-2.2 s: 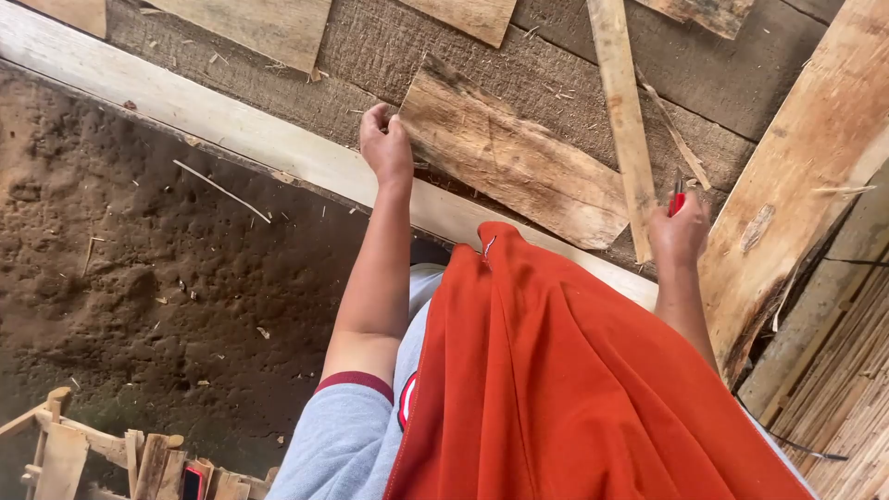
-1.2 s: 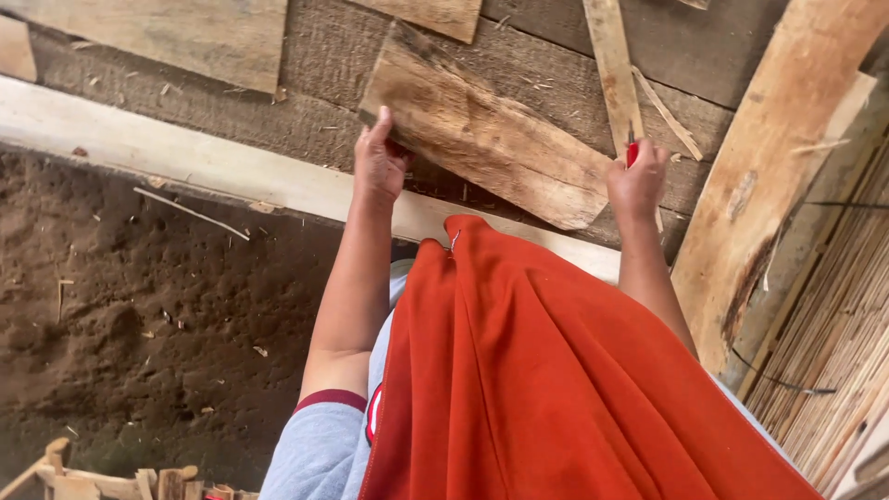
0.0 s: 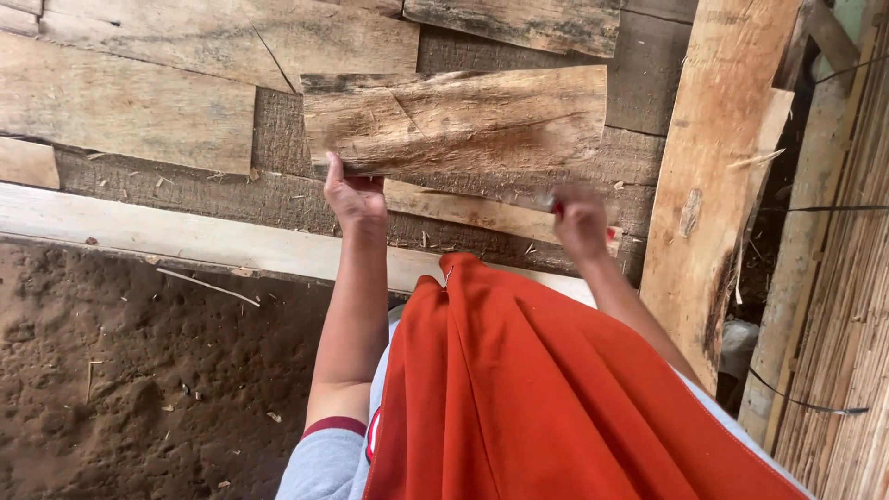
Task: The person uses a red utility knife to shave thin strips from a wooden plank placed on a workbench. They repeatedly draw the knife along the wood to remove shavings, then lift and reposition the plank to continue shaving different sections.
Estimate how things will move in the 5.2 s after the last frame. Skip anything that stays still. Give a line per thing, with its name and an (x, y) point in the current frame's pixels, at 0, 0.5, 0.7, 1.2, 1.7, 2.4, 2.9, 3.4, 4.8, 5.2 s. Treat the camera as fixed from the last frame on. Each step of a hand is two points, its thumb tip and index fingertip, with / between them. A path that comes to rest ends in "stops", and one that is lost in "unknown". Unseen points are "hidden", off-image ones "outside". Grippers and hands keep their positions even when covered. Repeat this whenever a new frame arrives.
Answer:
red utility knife: (560, 208) (585, 186) (597, 173) (589, 161) (587, 159) (591, 166) (593, 134) (564, 119) stops
rough veneer plank with dark edge: (456, 125) (540, 105) (554, 100) (554, 86) (551, 84) (548, 88) (539, 87) (535, 89) (545, 86) (545, 87)
thin wood sliver: (563, 208) (532, 241) (532, 241) (532, 241) hidden hidden hidden hidden hidden hidden
left hand: (324, 153)/(340, 149) (422, 121)/(417, 121) (407, 112)/(395, 92) (471, 90)/(468, 60) (501, 93)/(490, 53) (501, 95)/(496, 53) (502, 99)/(503, 55) (502, 98)/(505, 53) (504, 97)/(503, 46) (504, 99)/(498, 50)
right hand: (555, 216)/(550, 205) (594, 151)/(593, 163) (607, 140)/(608, 145) (600, 128)/(600, 135) (595, 125)/(596, 133) (601, 131)/(592, 145) (577, 121)/(578, 116) (558, 126)/(554, 76) (560, 120)/(558, 70) (558, 117)/(558, 69)

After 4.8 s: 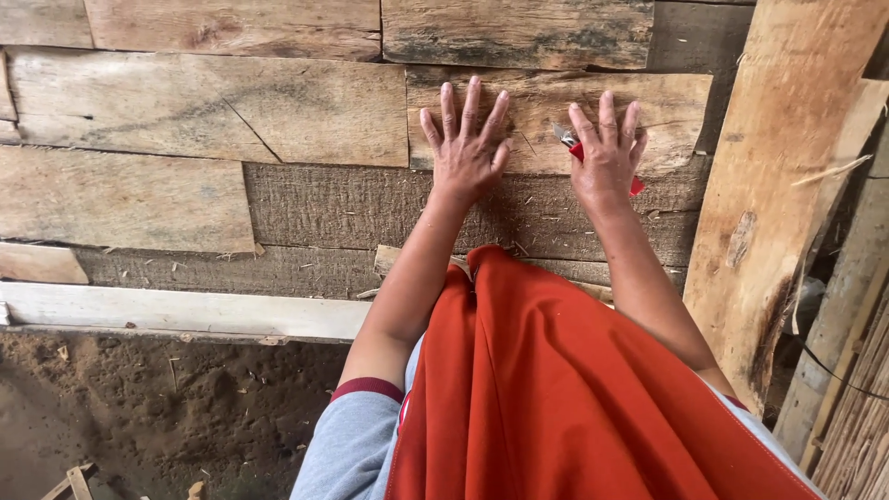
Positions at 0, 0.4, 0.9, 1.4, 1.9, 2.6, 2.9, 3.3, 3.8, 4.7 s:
red utility knife: (583, 153) (582, 153) (583, 148) (577, 197) (568, 262) (639, 250) (693, 253) (662, 269) (656, 248) (626, 242)
long narrow wooden slat: (500, 275) (500, 275) (500, 275) (500, 275) (500, 275) (594, 205) (637, 199) (693, 142) (695, 132) (677, 130)
thin wood sliver: hidden hidden hidden hidden hidden (568, 113) (661, 145) (766, 181) stops
left hand: (510, 142)/(503, 91) (511, 142)/(499, 89) (520, 131)/(501, 86) (561, 158)/(562, 107) (538, 182)/(533, 135) (586, 227)/(570, 197) (625, 210)/(618, 181) (660, 168)/(650, 140) (636, 150)/(663, 107) (642, 159)/(659, 112)
right hand: (578, 157)/(572, 105) (576, 155)/(572, 105) (579, 140)/(578, 118) (577, 198)/(581, 181) (562, 282)/(564, 265) (618, 259)/(629, 248) (672, 249)/(673, 252) (638, 270)/(675, 226) (634, 250)/(680, 201) (605, 242)/(651, 201)

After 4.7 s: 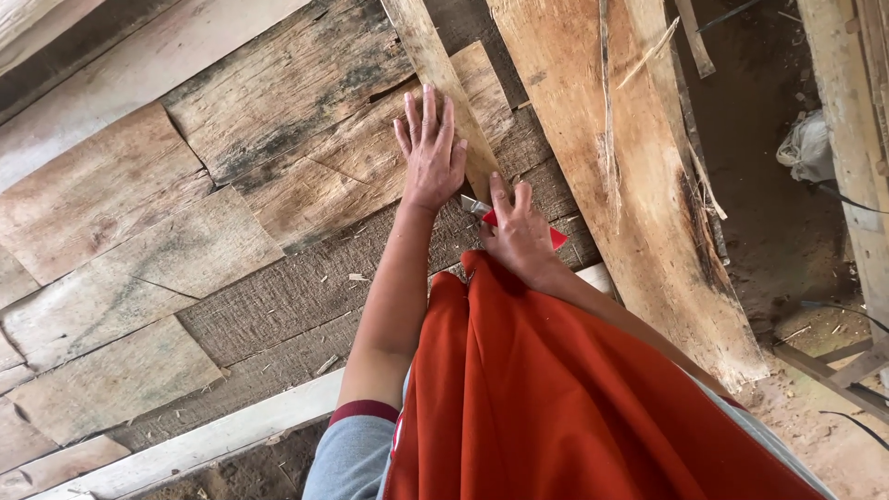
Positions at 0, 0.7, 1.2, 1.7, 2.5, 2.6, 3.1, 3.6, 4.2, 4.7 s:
red utility knife: (497, 218) (499, 215) (500, 214) (502, 197) (474, 84) (468, 78) (460, 72) (453, 67) (485, 131) (476, 103)
right hand: (481, 227)/(496, 172) (483, 221)/(497, 171) (479, 217)/(499, 170) (497, 216)/(508, 176) (469, 95)/(482, 90) (463, 91)/(478, 78) (460, 89)/(471, 72) (456, 88)/(464, 75) (490, 150)/(496, 140) (507, 177)/(514, 177)

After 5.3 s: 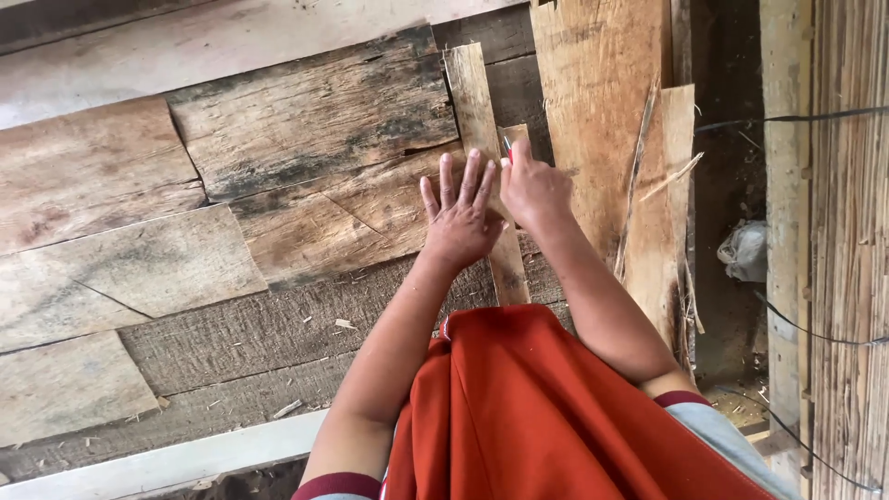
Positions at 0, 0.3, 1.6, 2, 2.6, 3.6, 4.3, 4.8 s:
red utility knife: (510, 151) (506, 147) (502, 141) (511, 172) (514, 171) (541, 188) (541, 235) (539, 256)
long narrow wooden slat: (489, 176) (490, 176) (487, 178) (491, 181) (487, 180) (489, 187) (492, 193) (523, 179)
right hand: (506, 167)/(518, 155) (504, 170)/(510, 166) (499, 159)/(511, 152) (505, 195)/(511, 190) (510, 187)/(521, 178) (520, 201)/(544, 191) (517, 250)/(536, 240) (513, 271)/(548, 244)

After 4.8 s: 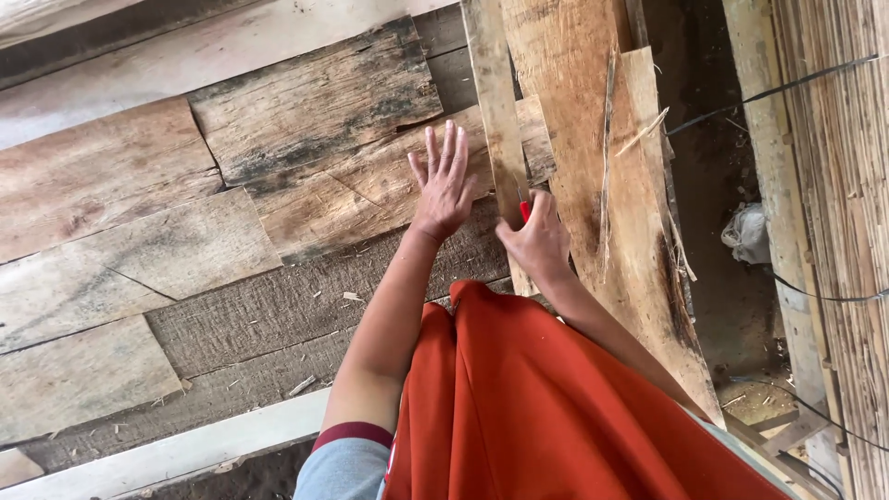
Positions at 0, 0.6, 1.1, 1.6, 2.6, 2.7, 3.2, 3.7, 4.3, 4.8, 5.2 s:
red utility knife: (525, 210) (489, 238) (511, 187) (506, 182) (541, 188) (536, 204) (520, 212) (516, 211) (551, 157) (531, 193) (547, 178)
long narrow wooden slat: (503, 139) (393, 272) (393, 272) (393, 272) (393, 272) (393, 272) (393, 272) (403, 273) (400, 287) stops
left hand: (476, 175)/(464, 130) (419, 211)/(429, 172) (468, 208)/(473, 174) (469, 207)/(473, 173) (465, 208)/(472, 173) (465, 209)/(470, 172) (450, 239)/(467, 216) (480, 302)/(476, 283) (477, 321)/(491, 308) (490, 315)/(498, 312) (497, 316)/(503, 315)
right hand: (502, 227)/(532, 197) (480, 240)/(482, 231) (507, 199)/(513, 188) (508, 190)/(509, 180) (533, 195)/(544, 184) (527, 215)/(538, 204) (517, 222)/(520, 207) (512, 226)/(516, 215) (542, 176)/(546, 160) (534, 206)/(533, 196) (546, 192)/(554, 170)

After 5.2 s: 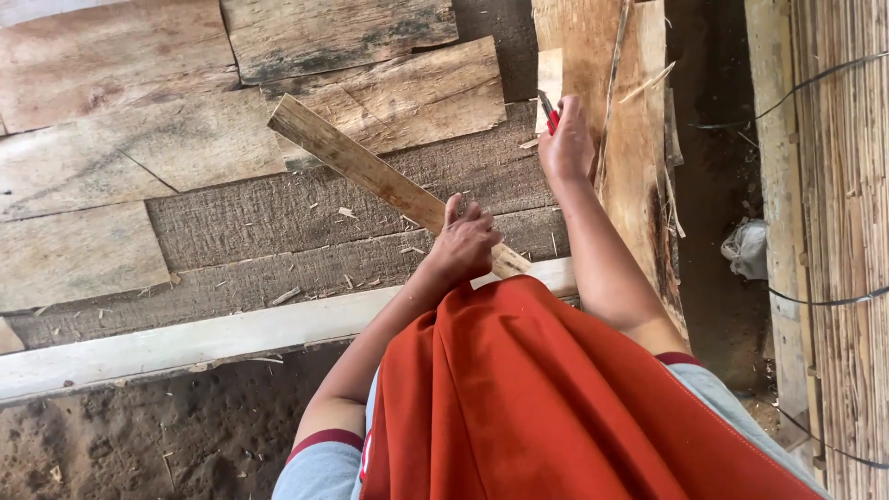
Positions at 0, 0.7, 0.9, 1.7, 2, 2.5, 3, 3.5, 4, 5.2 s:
red utility knife: (551, 118) (660, 201) (670, 200) (700, 205) (772, 193) (816, 192) (561, 194) (501, 201) (578, 165) (374, 175)
long narrow wooden slat: (396, 189) (560, 122) (564, 113) (554, 113) stops
small rectangular veneer offcut: (550, 87) (526, 98) stops
wide pale veneer sheet with brown streak: (649, 90) (644, 165) (650, 156) (661, 174) (707, 206) (750, 166) (502, 112) (461, 145) (462, 155) (335, 214)
left hand: (486, 244)/(493, 246) (557, 218)/(579, 213) (562, 212)/(600, 183) (563, 224)/(589, 178) (569, 220)/(587, 177) (619, 194)/(613, 152) (499, 152)/(506, 142) (454, 184)/(464, 176) (424, 190)/(432, 179) (284, 245)/(241, 231)
right hand: (549, 134)/(559, 110) (645, 212)/(665, 199) (659, 211)/(665, 203) (679, 204)/(682, 200) (742, 203)/(755, 198) (795, 176)/(814, 172) (547, 198)/(553, 183) (497, 202)/(487, 185) (555, 171)/(570, 151) (365, 197)/(393, 192)

